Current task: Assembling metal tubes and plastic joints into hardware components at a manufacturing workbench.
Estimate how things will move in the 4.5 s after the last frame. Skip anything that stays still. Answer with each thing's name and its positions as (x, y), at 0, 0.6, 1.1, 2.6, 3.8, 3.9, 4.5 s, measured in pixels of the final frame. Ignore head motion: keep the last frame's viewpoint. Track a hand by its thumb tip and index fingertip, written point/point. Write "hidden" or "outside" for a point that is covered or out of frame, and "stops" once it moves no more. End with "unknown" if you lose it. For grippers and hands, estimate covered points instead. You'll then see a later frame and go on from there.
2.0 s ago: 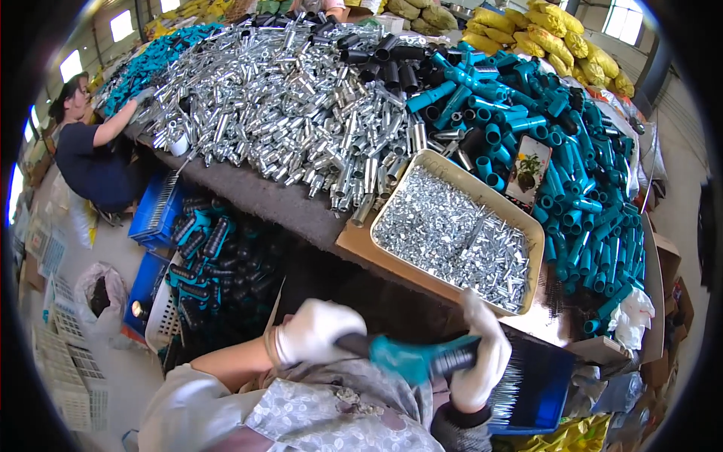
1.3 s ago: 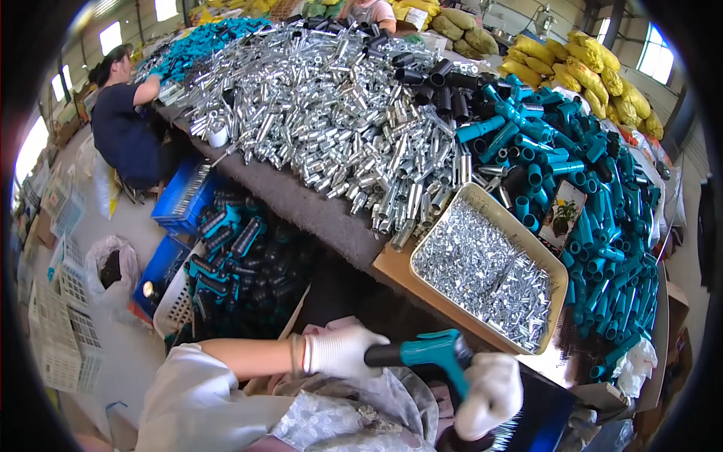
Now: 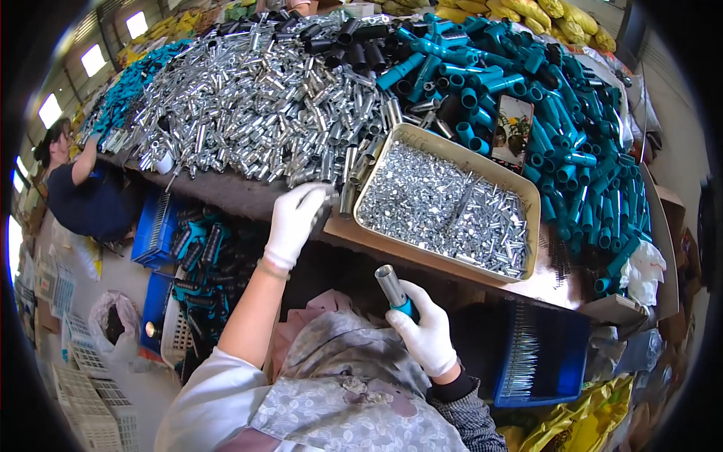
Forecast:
teal and black pistol-grip tool: (407, 314) (425, 323) (422, 338) (424, 343) (371, 326) (372, 324) (377, 320)
short metal nozzle: (324, 203) (353, 276) (356, 304) (357, 313) hidden hidden hidden
left hand: (322, 192)/(331, 194) (361, 276)/(363, 275) (365, 301)/(366, 296) (364, 324)/(370, 310) (373, 336)/(377, 310) stops
right hand: (389, 317)/(398, 282) (386, 316)/(394, 287) (382, 331)/(388, 310) (389, 341)/(394, 318) (391, 289)/(393, 281) (391, 286)/(393, 279) (400, 266)/(400, 261)

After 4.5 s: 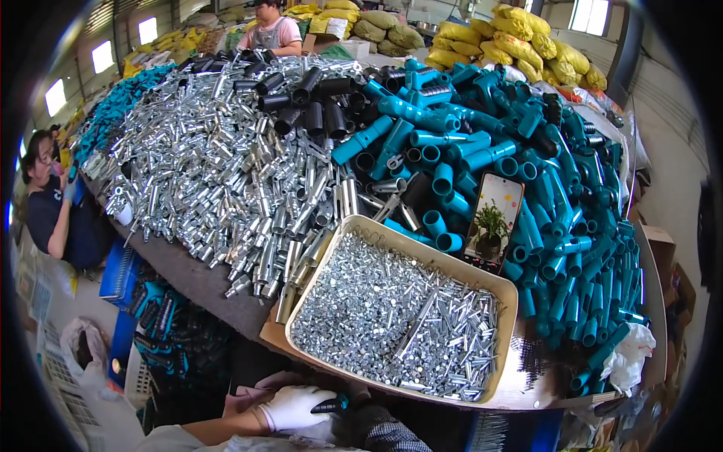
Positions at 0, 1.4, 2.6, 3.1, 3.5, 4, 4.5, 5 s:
teal and black pistol-grip tool: (329, 406) (308, 390) hidden hidden hidden hidden hidden hidden
slotted metal tube: hidden hidden hidden hidden hidden (275, 299) (273, 308) (341, 373)
plain metal cylinder: hidden hidden hidden hidden hidden hidden (377, 181) (373, 400)
teal slotted plastic sleeve: (361, 140) (361, 140) (361, 140) (361, 140) (361, 140) (361, 140) (353, 148) (357, 185)
left hand: (327, 416)/(331, 397) (300, 406)/(302, 383) (215, 348)/(215, 334) (295, 309)/(289, 287) (300, 309)/(289, 282) (268, 307)/(274, 281) (273, 321)/(287, 300) (336, 395)/(313, 367)
right hand: (363, 340)/(364, 333) (381, 366)/(369, 363) (371, 376)/(358, 365) (387, 193)/(388, 195) (343, 191)/(367, 188) (343, 185)/(361, 180) (371, 166)/(380, 171) (356, 377)/(372, 358)

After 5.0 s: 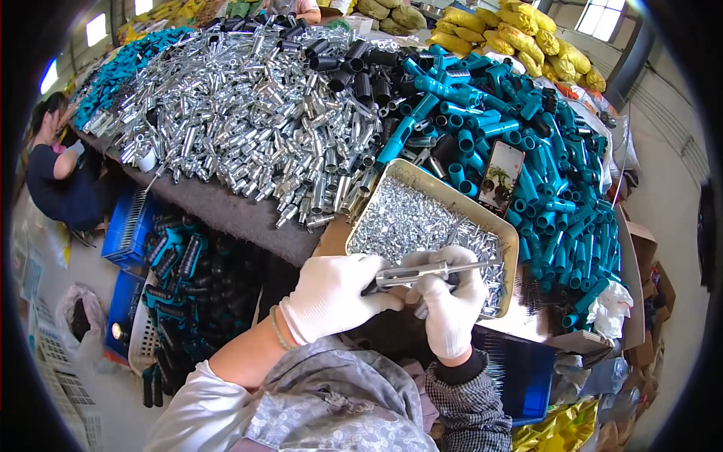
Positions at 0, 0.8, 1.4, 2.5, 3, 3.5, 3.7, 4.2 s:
slotted metal tube: (404, 275) (339, 301) (362, 302) (388, 370) (394, 363) (375, 325) (348, 314) (343, 316)
plain metal cylinder: (425, 303) (441, 248) (449, 217) stops
thin metal plunger rod: hidden hidden hidden hidden hidden (408, 350) (383, 346) (372, 345)
left hand: (394, 301)/(375, 276) (354, 326)/(352, 298) (334, 287)/(337, 255) (386, 382)/(391, 366) (390, 372)/(396, 354) (377, 347)/(376, 315) (348, 331)/(351, 303) (346, 335)/(344, 304)
right hand: (421, 272)/(434, 255) (393, 172)/(392, 163) (425, 338)/(428, 322) (487, 336)/(488, 335) (491, 337)/(493, 338) (415, 354)/(411, 342) (387, 353)/(380, 339) (374, 350)/(372, 346)

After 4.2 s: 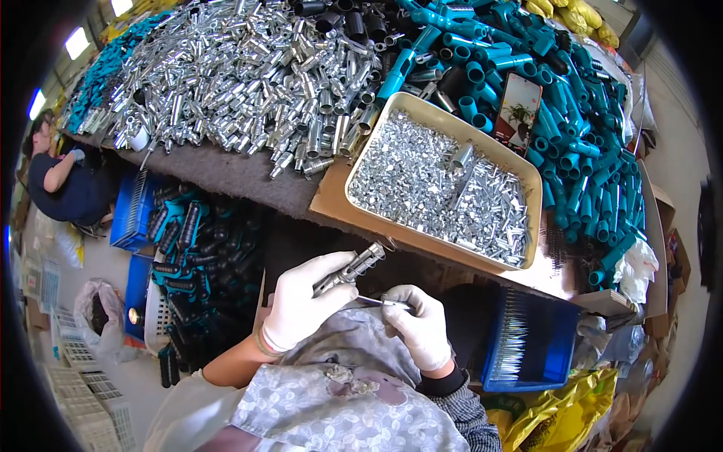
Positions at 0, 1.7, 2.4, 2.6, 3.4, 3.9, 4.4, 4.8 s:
slotted metal tube: (349, 271) (374, 317) (372, 323) (374, 322) (385, 309) (381, 305) (394, 298) (380, 277)
thin metal plunger rod: (384, 303) (438, 315) (424, 325) (416, 322) hidden hidden hidden hidden
left hand: (353, 293)/(350, 258) (372, 329)/(378, 306) (372, 336)/(381, 315) (372, 335)/(382, 314) (382, 321)/(386, 300) (377, 317)/(379, 295) (390, 313)/(392, 288) (375, 293)/(378, 267)
right hand: (386, 308)/(384, 304) (439, 323)/(438, 314) (407, 337)/(420, 314) (402, 334)/(419, 313) (428, 334)/(420, 303) (557, 234)/(557, 226) (572, 191)/(578, 188) (565, 253)/(565, 237)

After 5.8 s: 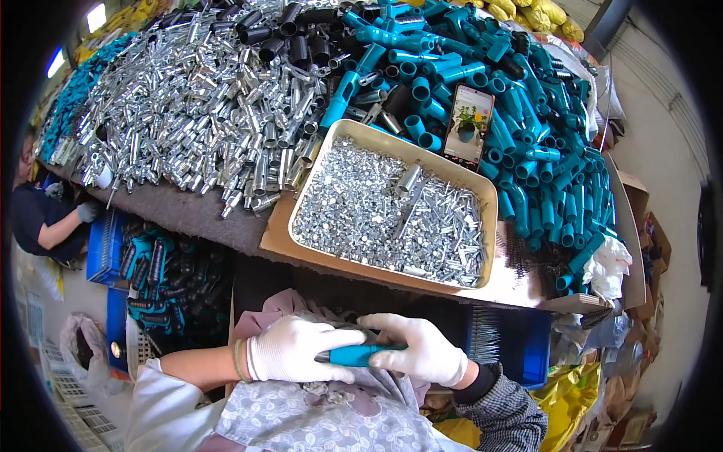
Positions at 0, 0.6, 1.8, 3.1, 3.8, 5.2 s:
teal slotted plastic sleeve: (364, 355) (380, 334) (354, 357) (378, 320) (362, 321) (360, 282)
left hand: (350, 378)/(362, 335) (368, 353)/(379, 319) (353, 370)/(358, 347) (358, 334)/(380, 285) (360, 338)/(368, 289) (341, 319)/(347, 278)
right hand: (370, 362)/(364, 321) (460, 259)/(467, 258) (368, 365)/(377, 345) (392, 301)/(390, 295) (380, 328)/(375, 308) (357, 297)/(362, 278)

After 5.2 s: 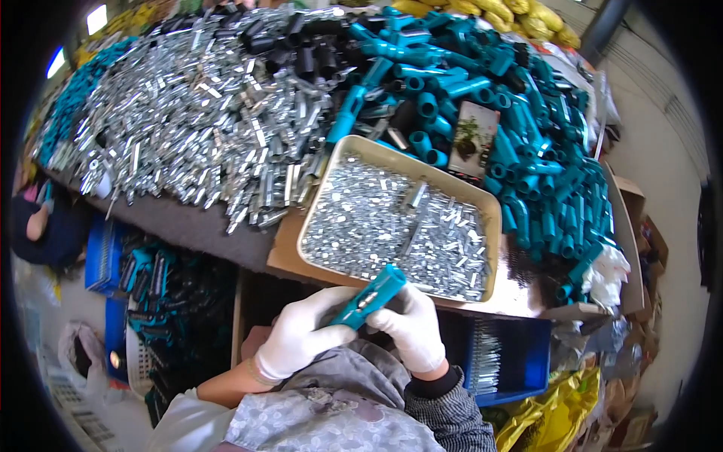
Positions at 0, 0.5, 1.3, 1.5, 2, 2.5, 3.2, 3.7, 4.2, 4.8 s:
slotted metal tube: hidden (330, 362) (285, 344) (284, 350) (332, 388) hidden hidden hidden hidden hidden
teal slotted plastic sleeve: (368, 298) (362, 301) (307, 280) (308, 287) (370, 353) (385, 357) (381, 341) (369, 337) (364, 330) (371, 346)
black grip sleeve: (403, 116) (403, 116) (396, 143) (394, 151) (393, 330) (396, 354) (391, 337) (383, 336) (378, 326) (385, 342)
dark coil spring: hidden hidden hidden hidden hidden hidden hidden hidden (413, 309) (422, 327)
teal pistol-grip handle: hidden hidden hidden hidden hidden hidden hidden hidden (530, 115) (492, 281)
left hand: (351, 335)/(355, 295) (342, 324)/(365, 302) (284, 303)/(314, 276) (292, 310)/(315, 288) (360, 355)/(377, 345) (401, 381)/(399, 338) (397, 364)/(390, 325) (382, 366)/(388, 316) (381, 356)/(379, 308) (386, 368)/(385, 323)
right hand: (366, 314)/(370, 294) (353, 307)/(360, 291) (420, 110)/(427, 104) (420, 167)/(422, 157) (420, 337)/(410, 294) (458, 303)/(460, 296) (497, 285)/(500, 272) (423, 338)/(408, 315) (529, 125)/(539, 115) (493, 287)/(513, 253)

